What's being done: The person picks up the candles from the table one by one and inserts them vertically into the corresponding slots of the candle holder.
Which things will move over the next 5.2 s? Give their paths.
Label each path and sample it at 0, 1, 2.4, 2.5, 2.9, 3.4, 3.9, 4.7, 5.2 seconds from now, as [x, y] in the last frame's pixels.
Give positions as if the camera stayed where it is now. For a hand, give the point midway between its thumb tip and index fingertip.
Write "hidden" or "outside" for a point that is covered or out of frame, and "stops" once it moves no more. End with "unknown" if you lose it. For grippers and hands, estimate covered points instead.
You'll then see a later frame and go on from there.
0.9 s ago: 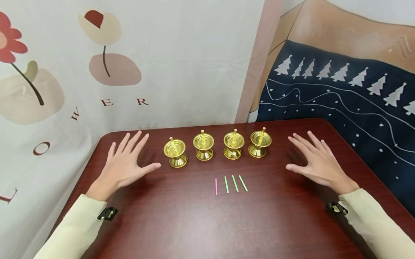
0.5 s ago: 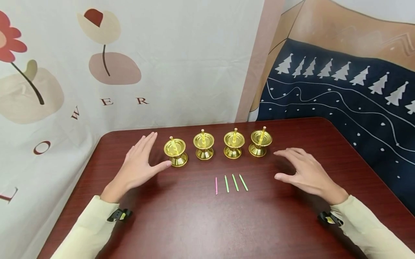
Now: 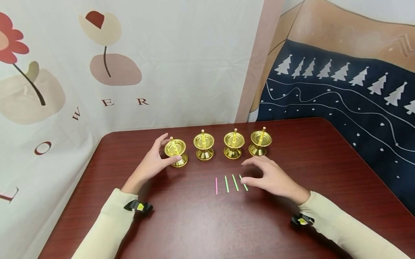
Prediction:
pink candle: [216, 186] [216, 185] [210, 183] [210, 183] [210, 183] [210, 185] [205, 178] [191, 156] [180, 139]
right hand: [237, 173] [210, 191] [210, 186] [209, 186] [210, 186] [210, 186] [206, 181] [189, 162] [177, 146]

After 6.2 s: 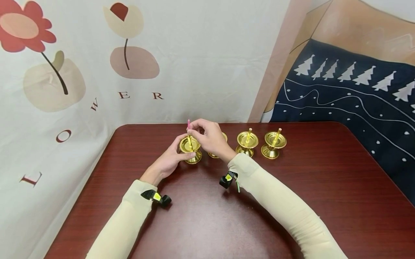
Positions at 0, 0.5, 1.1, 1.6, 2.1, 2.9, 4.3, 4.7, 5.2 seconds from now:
pink candle: [189, 126] [189, 126] [188, 128] [188, 128] [186, 128] [187, 129] [180, 125] stops
gold candle holder: [191, 149] [191, 149] [190, 149] [191, 149] [191, 149] [191, 148] [184, 144] stops
left hand: [187, 144] [187, 144] [187, 144] [187, 144] [187, 144] [186, 144] [176, 142] [187, 158] [208, 145]
right hand: [183, 131] [182, 131] [183, 131] [182, 132] [181, 132] [185, 132] [232, 187] stops

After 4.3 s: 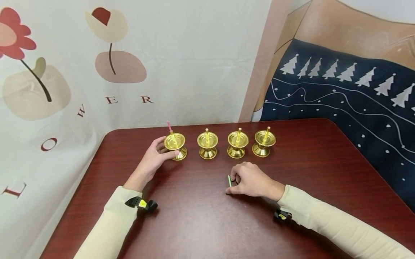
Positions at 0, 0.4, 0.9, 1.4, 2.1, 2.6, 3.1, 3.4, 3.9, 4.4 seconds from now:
green candle: [230, 181] [229, 182] [226, 182] [225, 183] [224, 184] [221, 178] [216, 158] [214, 145] [210, 126] [208, 121]
left hand: [167, 145] [178, 160] [199, 147] [202, 141] stops
right hand: [224, 187] [224, 187] [224, 188] [224, 188] [224, 187] [222, 180] [216, 163] [211, 150] [205, 132] [201, 126]

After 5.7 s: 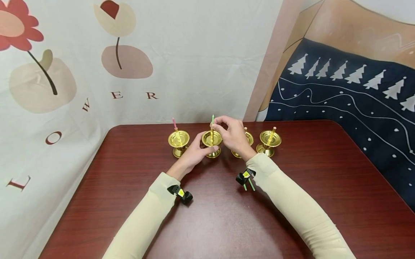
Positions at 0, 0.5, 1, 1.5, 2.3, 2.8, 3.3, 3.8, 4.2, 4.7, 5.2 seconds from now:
green candle: [244, 186] [244, 186] [244, 186] [244, 186] [243, 182] [240, 182] [237, 183] [236, 183] [237, 183] [243, 172] [247, 148]
left hand: [208, 140] [208, 140] [207, 139] [206, 137] [205, 145] [221, 154] [234, 144] [237, 139] stops
right hand: [206, 125] [206, 126] [210, 127] [231, 153] [237, 187] [234, 186] [234, 186] [234, 185] [237, 183] [244, 175] [245, 152]

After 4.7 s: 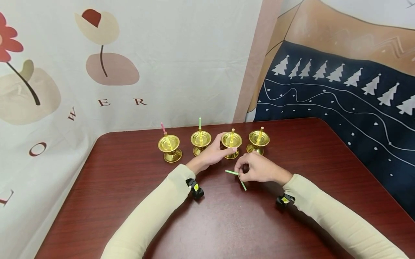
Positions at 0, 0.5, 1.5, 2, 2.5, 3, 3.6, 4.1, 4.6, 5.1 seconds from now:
green candle: [232, 173] [235, 148] [236, 120] stops
right hand: [234, 176] [234, 152] [228, 126] [229, 126] [228, 127] [228, 128] [228, 129] [236, 135] [239, 171] [236, 184]

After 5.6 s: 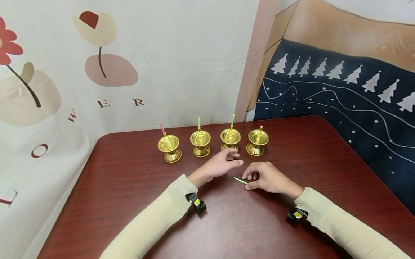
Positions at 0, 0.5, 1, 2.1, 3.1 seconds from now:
green candle: [241, 181] [241, 181] [247, 183] [272, 126] [265, 118]
left hand: [235, 157] [246, 149] [249, 140] [249, 137] [250, 134]
right hand: [239, 185] [241, 185] [249, 184] [265, 132] [258, 122]

